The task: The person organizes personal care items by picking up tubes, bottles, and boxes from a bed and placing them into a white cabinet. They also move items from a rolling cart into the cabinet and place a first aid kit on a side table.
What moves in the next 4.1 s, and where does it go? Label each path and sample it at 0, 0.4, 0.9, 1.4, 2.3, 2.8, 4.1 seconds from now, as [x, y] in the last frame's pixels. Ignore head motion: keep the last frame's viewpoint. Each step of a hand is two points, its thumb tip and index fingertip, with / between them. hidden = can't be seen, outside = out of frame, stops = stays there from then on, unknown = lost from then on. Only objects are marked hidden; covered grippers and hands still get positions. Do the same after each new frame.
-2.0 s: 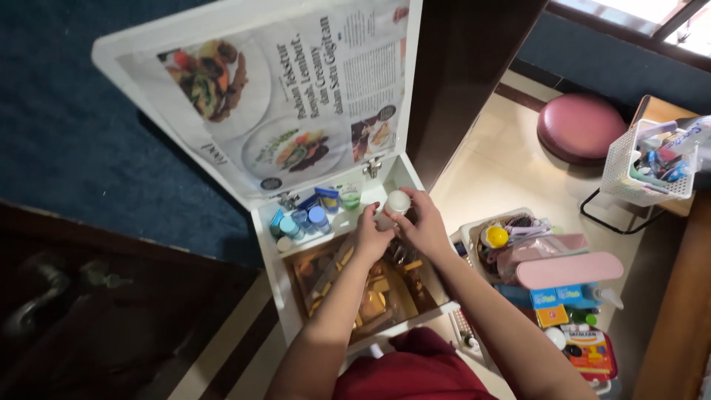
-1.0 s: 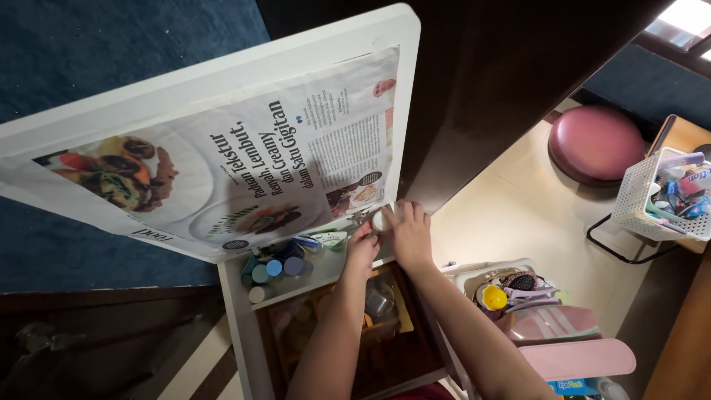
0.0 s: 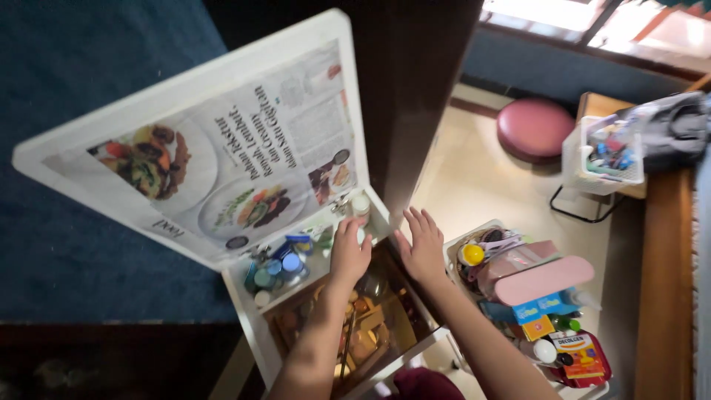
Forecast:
white bottle with colorful label: [541, 351] [541, 351] [536, 351] [532, 351] [531, 359] [527, 363] [363, 306]
left hand: [370, 235]/[364, 224] [424, 260]/[421, 246] [511, 310]/[510, 294] [514, 366]/[511, 345] [520, 381]/[512, 347] [530, 396]/[505, 351] [377, 332]/[353, 307]
right hand: [396, 233]/[404, 213] [455, 252]/[470, 230] [561, 315]/[574, 294] [549, 369]/[554, 346] [536, 371]/[542, 349] [537, 363]/[552, 339] [365, 290]/[368, 267]

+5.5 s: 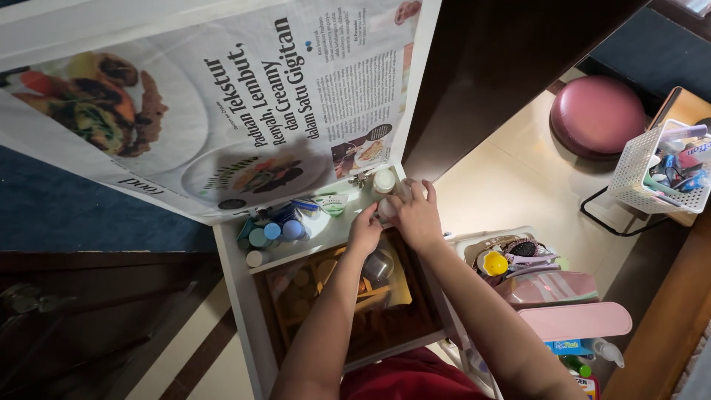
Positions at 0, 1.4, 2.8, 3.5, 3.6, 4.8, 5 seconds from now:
small glass bottle with black cap: hidden hidden hidden [537, 381] [541, 386] [470, 370] [428, 346]
left hand: [374, 219]/[374, 203] [420, 308]/[430, 278] outside/[534, 370] [521, 385]/[523, 361] [525, 390]/[525, 365] [455, 365]/[453, 349] [420, 346]/[417, 329]
right hand: [391, 219]/[391, 198] [439, 307]/[469, 281] outside/[554, 381] outside/[558, 392] outside/[560, 394] [492, 394]/[484, 380] [442, 367]/[432, 353]

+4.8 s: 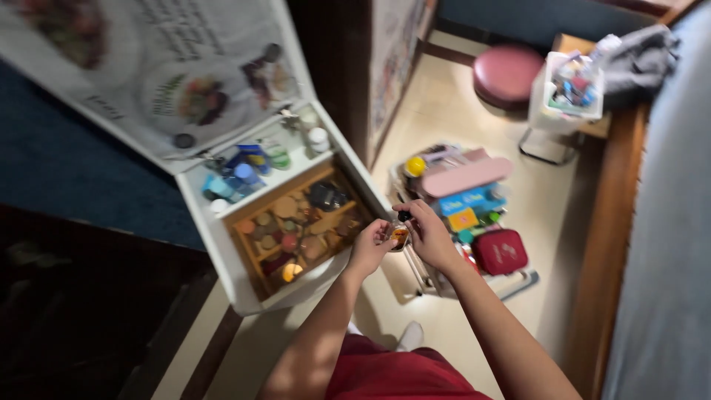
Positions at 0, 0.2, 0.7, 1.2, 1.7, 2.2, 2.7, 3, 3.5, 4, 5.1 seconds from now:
small glass bottle with black cap: [400, 230] [360, 218] [308, 172] [297, 142] [304, 147] [302, 147] [298, 135] stops
left hand: [396, 242]/[393, 230] [362, 231]/[358, 219] [306, 193]/[295, 172] [305, 161]/[291, 152] [305, 154]/[297, 148] [306, 149]/[298, 140] [303, 155]/[299, 147] [312, 162]/[308, 154] [324, 182]/[327, 170] [387, 210]/[393, 196] [434, 247]/[428, 229]
right hand: [405, 222]/[396, 211] [363, 211]/[353, 202] [315, 167]/[308, 159] [299, 138]/[289, 132] [306, 145]/[301, 141] [311, 147]/[302, 141] [312, 140]/[305, 132] [321, 147]/[325, 123] [376, 179]/[390, 162] [441, 228]/[462, 216] [460, 240]/[470, 217]

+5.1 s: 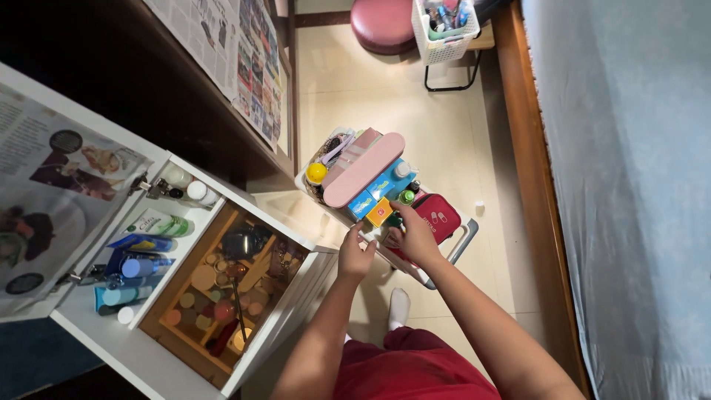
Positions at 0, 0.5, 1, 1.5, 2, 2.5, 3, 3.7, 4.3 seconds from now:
long pink oval case: [364, 169] [364, 169] [364, 169] [364, 169] [363, 169] [365, 171] [408, 197] [603, 316] outside
left hand: [373, 243]/[361, 226] [364, 222]/[343, 210] [363, 216]/[342, 206] [352, 218]/[334, 209] [331, 194]/[326, 196] [322, 191]/[316, 187] [360, 183]/[357, 176] [566, 269]/[559, 259] [677, 330]/[658, 320]
right hand: [391, 229]/[391, 201] [384, 202]/[383, 184] [382, 199]/[377, 182] [378, 179]/[359, 161] [375, 175]/[352, 160] [413, 155]/[418, 130] [465, 197]/[459, 188] [657, 358]/[643, 357] outside

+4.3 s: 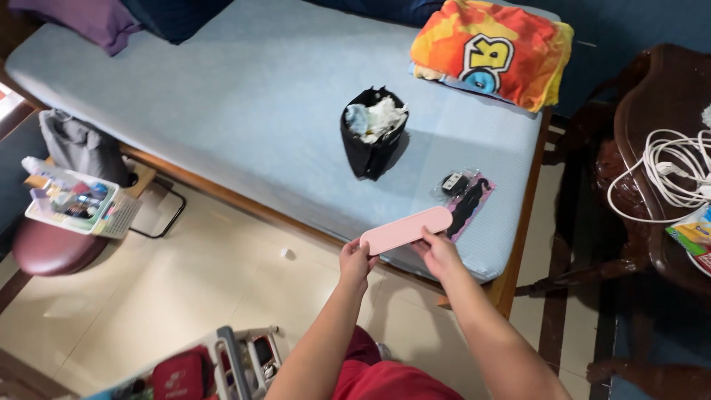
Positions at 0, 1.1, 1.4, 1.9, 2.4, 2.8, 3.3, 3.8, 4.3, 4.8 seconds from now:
long pink oval case: [405, 230] [397, 183] [397, 170] [399, 167] [399, 167] [399, 167] hidden hidden hidden hidden
small clear bottle with green cap: outside outside outside outside outside outside outside outside [150, 398] outside
dark brown bottle with shiny cap: hidden hidden hidden hidden hidden [133, 388] [133, 388] [150, 378] [150, 376] [139, 375]
left hand: [364, 241]/[361, 241] [386, 208]/[379, 205] [383, 198]/[375, 193] [341, 211]/[328, 209] [232, 325]/[215, 329] outside outside [150, 399]/outside [158, 390]/outside outside
right hand: [421, 223]/[429, 222] [397, 195]/[405, 191] [398, 186]/[408, 178] [352, 195]/[349, 177] [255, 271]/[245, 245] [200, 379]/[180, 352] [171, 371]/[150, 361] [163, 369]/[148, 365] [162, 379]/[157, 370] [150, 382]/[136, 372]

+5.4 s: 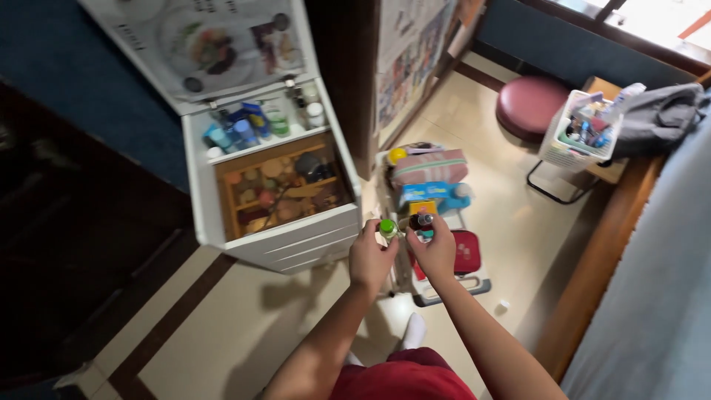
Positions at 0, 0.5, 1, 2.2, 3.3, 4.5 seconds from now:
small clear bottle with green cap: [386, 231] [284, 240] [260, 187] [253, 124] [264, 122] [289, 114]
dark brown bottle with shiny cap: [422, 222] [336, 225] [308, 179] [293, 117] [298, 120] [291, 101]
left hand: [395, 239]/[381, 226] [297, 247]/[285, 238] [274, 197]/[263, 191] [261, 134]/[253, 123] [272, 131]/[265, 123] [293, 125]/[290, 114]
right hand: [407, 230]/[418, 214] [326, 236]/[335, 222] [303, 192]/[311, 177] [289, 127]/[298, 116] [301, 132]/[306, 124] [310, 140]/[307, 126]

